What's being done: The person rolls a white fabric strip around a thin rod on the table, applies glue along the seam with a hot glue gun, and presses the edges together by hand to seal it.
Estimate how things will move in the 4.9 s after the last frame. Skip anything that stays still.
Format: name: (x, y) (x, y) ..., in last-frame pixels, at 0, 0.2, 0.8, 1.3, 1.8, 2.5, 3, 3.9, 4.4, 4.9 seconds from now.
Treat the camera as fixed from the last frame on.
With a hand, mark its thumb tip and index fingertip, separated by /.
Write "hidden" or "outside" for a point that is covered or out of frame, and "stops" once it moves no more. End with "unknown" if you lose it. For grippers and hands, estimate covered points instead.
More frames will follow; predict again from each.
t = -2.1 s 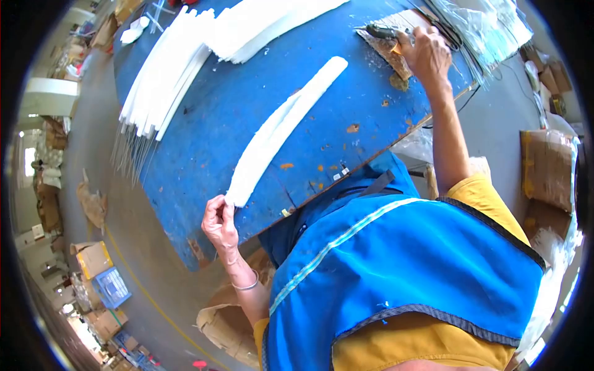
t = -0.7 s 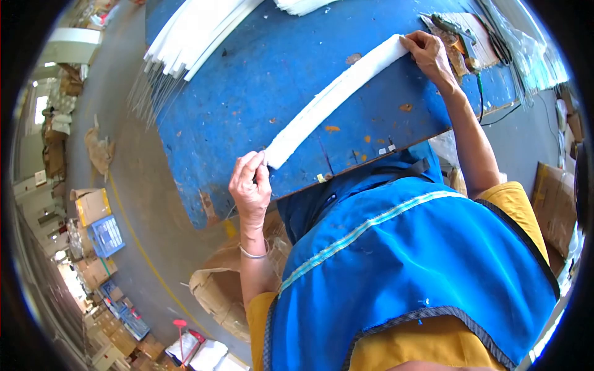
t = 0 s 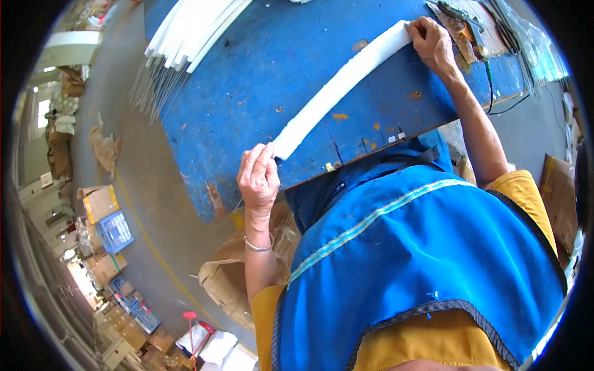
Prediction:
white fabric strip rolled around a thin rod: (336, 86) (337, 87) (339, 87) (343, 82) (349, 79) (357, 76) (362, 74) (367, 69) (372, 70) (358, 73)
left hand: (267, 155)/(270, 144) (268, 158)/(272, 147) (276, 162)/(278, 151) (283, 172)/(280, 152) (297, 184)/(278, 154) (346, 167)/(312, 106) (345, 176)/(328, 119) (384, 105)/(351, 41) (393, 104)/(371, 45) (395, 68)/(370, 9)

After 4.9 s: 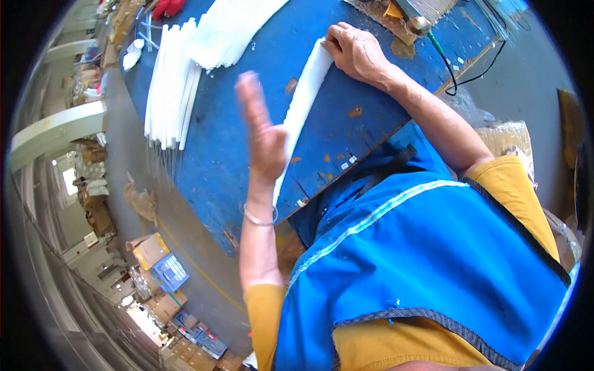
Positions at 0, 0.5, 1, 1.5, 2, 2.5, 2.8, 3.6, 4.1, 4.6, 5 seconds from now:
white fabric strip rolled around a thin rod: (296, 115) (286, 132) (299, 142) (300, 142) (296, 141) (296, 128) (288, 137) (272, 140) (251, 152) (267, 121) (267, 121)
left hand: (291, 125)/(253, 78) (279, 198)/(263, 194) (298, 217)/(300, 209) (294, 214)/(297, 215) (289, 214)/(293, 216) (287, 214)/(289, 215) (282, 214)/(287, 213) (270, 200)/(274, 200) (270, 200)/(223, 187) (284, 189)/(252, 168) unknown
right hand: (325, 42)/(333, 40) (320, 45)/(323, 41) (322, 40)/(322, 39) (287, 93)/(275, 72) (273, 168)/(258, 128) (216, 193)/(186, 173) (264, 324)/(225, 313) (288, 152)/(264, 116) (292, 89)/(284, 56) (322, 335)/(251, 293) unknown

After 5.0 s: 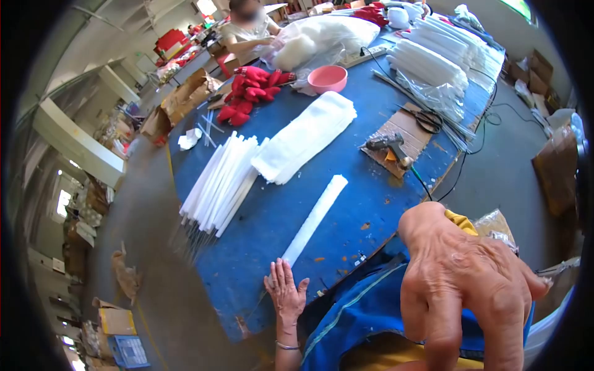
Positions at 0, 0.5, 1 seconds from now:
right hand: (555, 298)/outside (548, 290)/(525, 343) (564, 245)/(527, 329)

